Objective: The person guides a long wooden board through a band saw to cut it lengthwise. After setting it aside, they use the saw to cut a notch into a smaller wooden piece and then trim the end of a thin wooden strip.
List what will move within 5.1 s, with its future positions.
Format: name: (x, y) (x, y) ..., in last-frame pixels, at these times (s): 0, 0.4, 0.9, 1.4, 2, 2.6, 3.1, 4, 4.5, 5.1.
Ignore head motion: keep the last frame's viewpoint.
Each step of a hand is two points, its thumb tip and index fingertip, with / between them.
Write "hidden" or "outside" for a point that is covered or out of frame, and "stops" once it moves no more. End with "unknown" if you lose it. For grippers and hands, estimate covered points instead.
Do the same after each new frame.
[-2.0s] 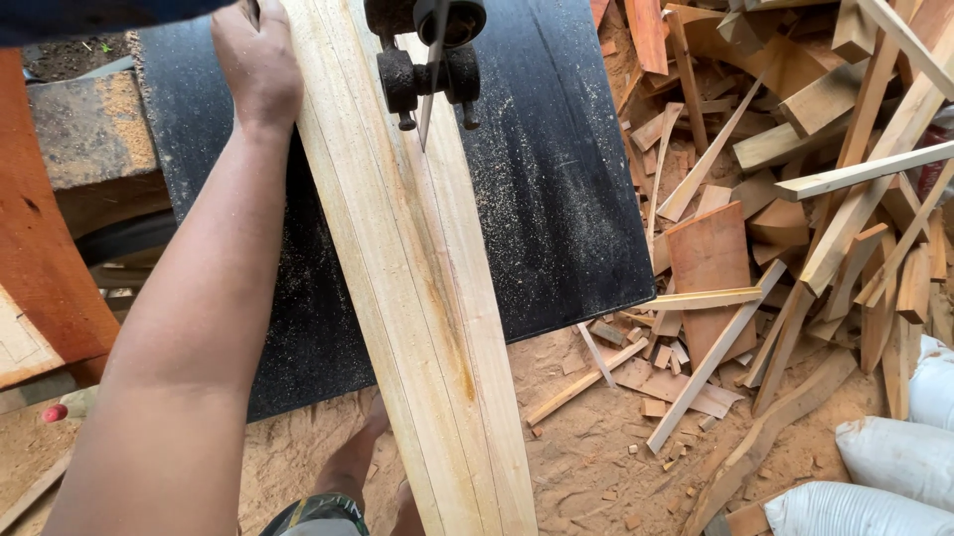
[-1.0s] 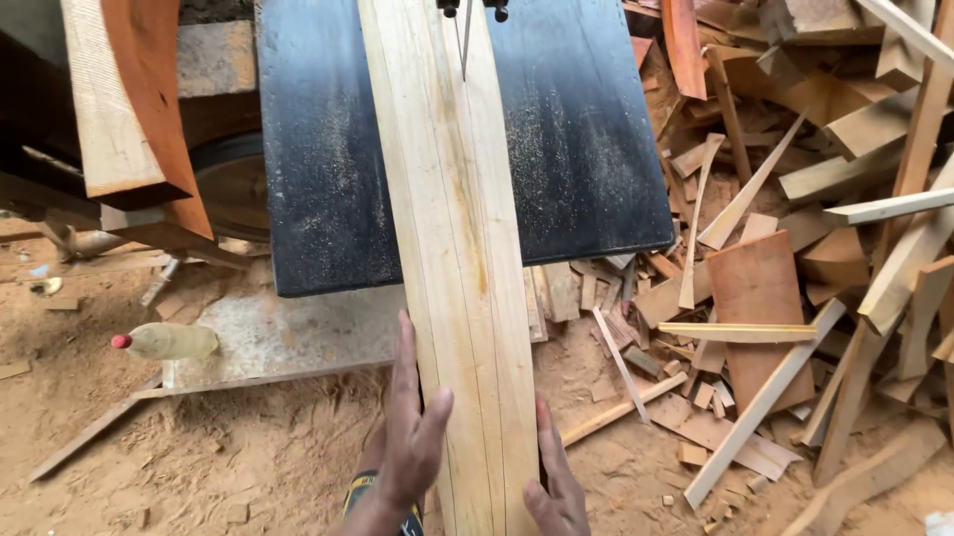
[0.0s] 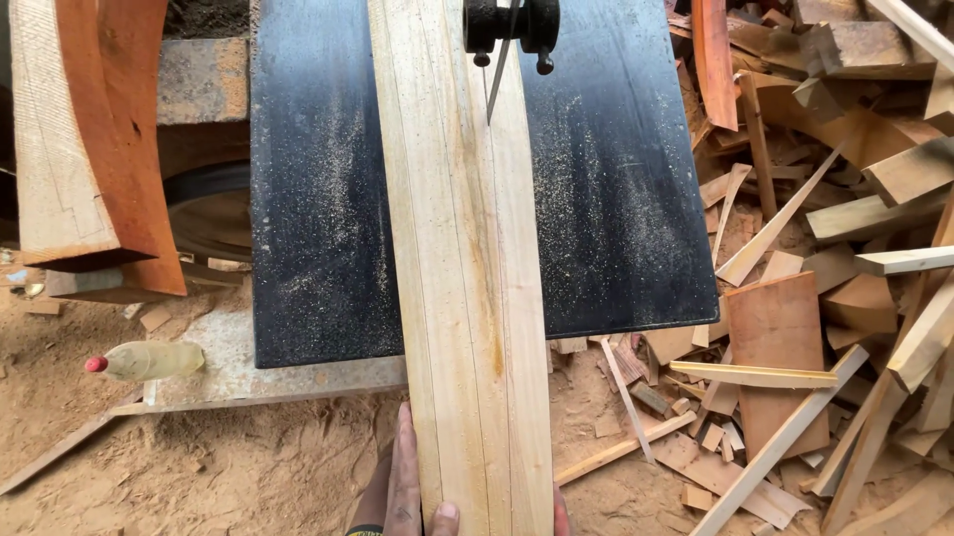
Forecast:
left hand: (443, 489)/(402, 419) (438, 487)/(399, 418) (435, 487)/(396, 415) (441, 480)/(400, 409) (443, 475)/(403, 407) (442, 470)/(400, 399) (445, 466)/(404, 396) (449, 460)/(407, 386) (452, 456)/(409, 384) (462, 441)/(422, 374)

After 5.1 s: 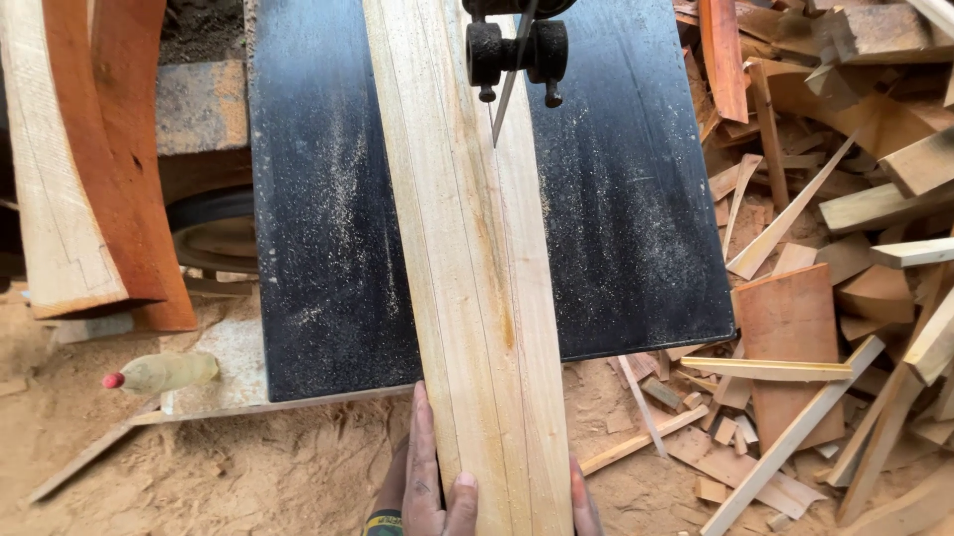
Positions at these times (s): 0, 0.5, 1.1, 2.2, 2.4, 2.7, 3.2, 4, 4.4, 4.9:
long pale wooden board with pencil lines: (477, 259) (474, 253) (473, 257) (473, 255) (475, 252) (476, 251) (474, 245) (475, 239) (474, 235) (472, 230)
left hand: (465, 469)/(420, 401) (464, 458)/(421, 392) (466, 453)/(422, 388) (460, 454)/(414, 375) (456, 448)/(418, 380) (460, 443)/(421, 375) (458, 430)/(422, 366) (458, 419)/(423, 352) (459, 407)/(422, 344) (459, 400)/(423, 335)
right hand: (583, 476)/(562, 450) (581, 487)/(573, 447) (574, 506)/(573, 458) (561, 518)/(567, 448) (562, 508)/(568, 444) (561, 505)/(568, 437) (552, 501)/(568, 432) (551, 483)/(567, 415) (550, 476)/(566, 408) (548, 470)/(562, 400)

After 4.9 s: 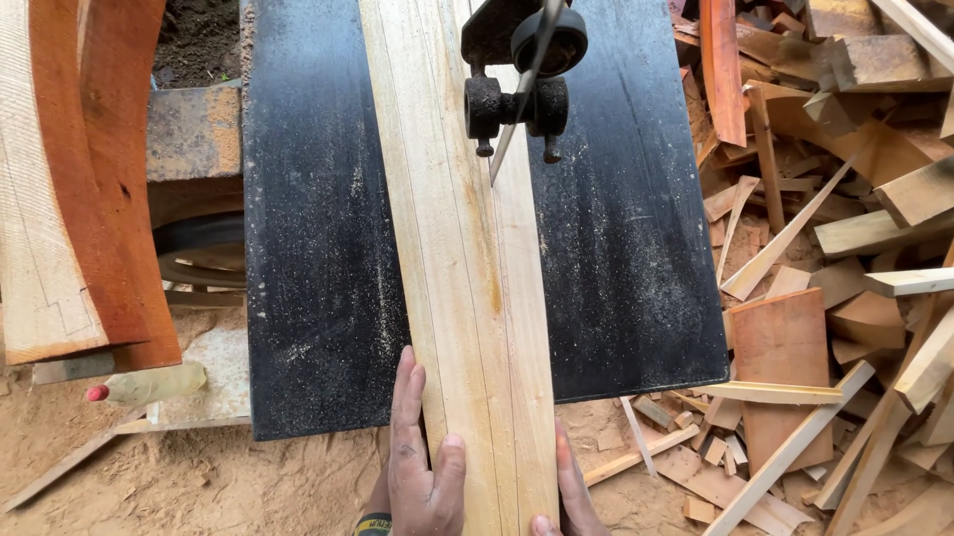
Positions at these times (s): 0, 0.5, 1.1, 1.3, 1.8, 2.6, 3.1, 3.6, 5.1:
left hand: (449, 438)/(415, 369) (452, 432)/(417, 361) (450, 422)/(415, 351) (451, 418)/(417, 348) (450, 414)/(415, 341) (446, 399)/(416, 332) (449, 393)/(420, 322) (448, 387)/(419, 318) (447, 369)/(423, 301)
right hand: (538, 508)/(554, 435) (539, 499)/(557, 428) (537, 490)/(558, 420) (536, 489)/(558, 419) (536, 479)/(559, 411) (531, 466)/(557, 402) (535, 462)/(563, 395) (534, 458)/(560, 390) (534, 441)/(560, 368)

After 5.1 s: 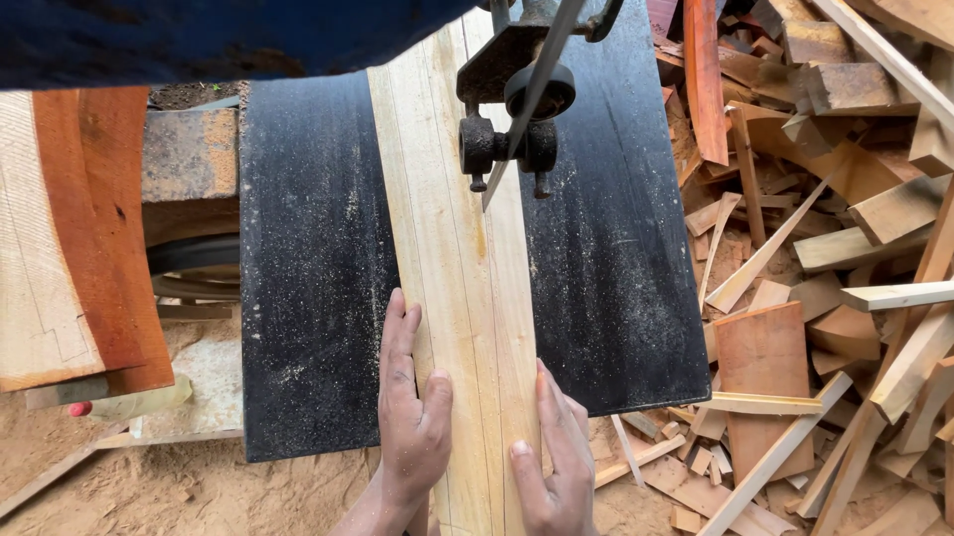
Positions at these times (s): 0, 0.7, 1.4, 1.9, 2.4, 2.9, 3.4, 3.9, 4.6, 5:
left hand: (434, 377)/(409, 309) (430, 369)/(405, 300) (431, 359)/(406, 289) (429, 353)/(402, 283) (427, 354)/(404, 286) (427, 346)/(404, 277) (430, 342)/(405, 274) (429, 338)/(406, 270) (425, 326)/(402, 259) (426, 323)/(403, 256)
right hand: (522, 448)/(547, 374) (518, 437)/(543, 367) (515, 431)/(540, 359) (514, 424)/(538, 355) (513, 423)/(537, 352) (512, 417)/(537, 346) (514, 412)/(539, 343) (515, 407)/(539, 338) (513, 391)/(533, 325) (513, 387)/(531, 322)

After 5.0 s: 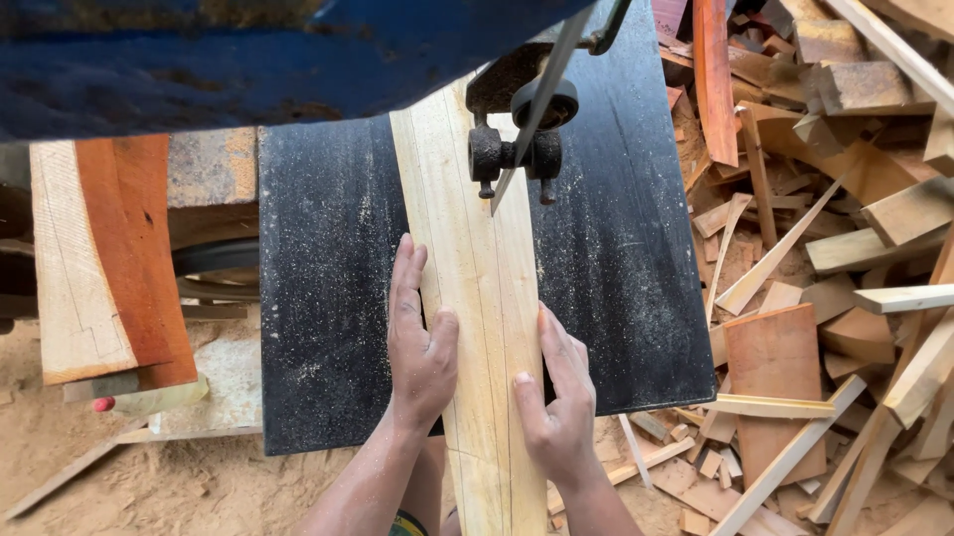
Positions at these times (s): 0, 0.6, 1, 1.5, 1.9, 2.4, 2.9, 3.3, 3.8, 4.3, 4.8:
left hand: (440, 313)/(418, 248) (441, 315)/(413, 247) (438, 308)/(411, 240) (438, 302)/(410, 234) (436, 294)/(408, 226) (433, 290)/(405, 223) (435, 284)/(408, 219) (434, 280)/(405, 213) (435, 273)/(407, 208) (435, 267)/(408, 202) (434, 264)/(407, 198)
right hand: (525, 377)/(544, 314) (524, 375)/(543, 310) (519, 370)/(538, 305) (519, 364)/(539, 300) (517, 357)/(537, 293) (514, 350)/(534, 289) (515, 344)/(533, 283) (514, 340)/(531, 276) (515, 336)/(532, 273) (515, 329)/(533, 268) (516, 326)/(533, 264)

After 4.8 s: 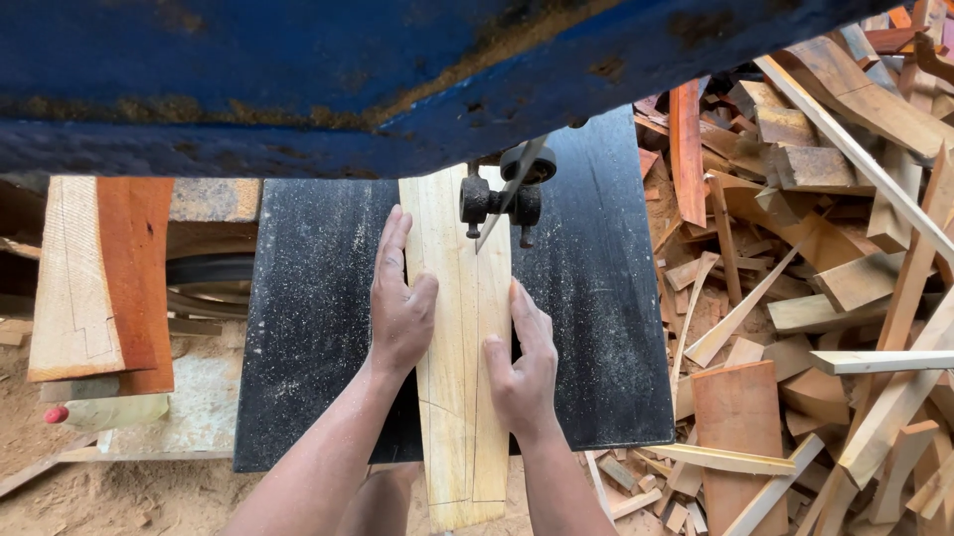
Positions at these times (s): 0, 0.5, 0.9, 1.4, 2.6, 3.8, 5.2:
long pale wooden board with pencil lines: (459, 275) (462, 287) (446, 291) (451, 292) (457, 279) stops
left hand: (423, 277)/(403, 214) (423, 289)/(400, 236) outside/(425, 409) outside/(433, 425) (454, 521)/(441, 400) (455, 512)/(438, 393) (447, 496)/(437, 375)
right hand: (496, 340)/(515, 283) (502, 352)/(521, 296) (478, 494)/(512, 401) outside/(512, 410) (487, 510)/(515, 388) (484, 511)/(511, 381) (482, 490)/(510, 366)

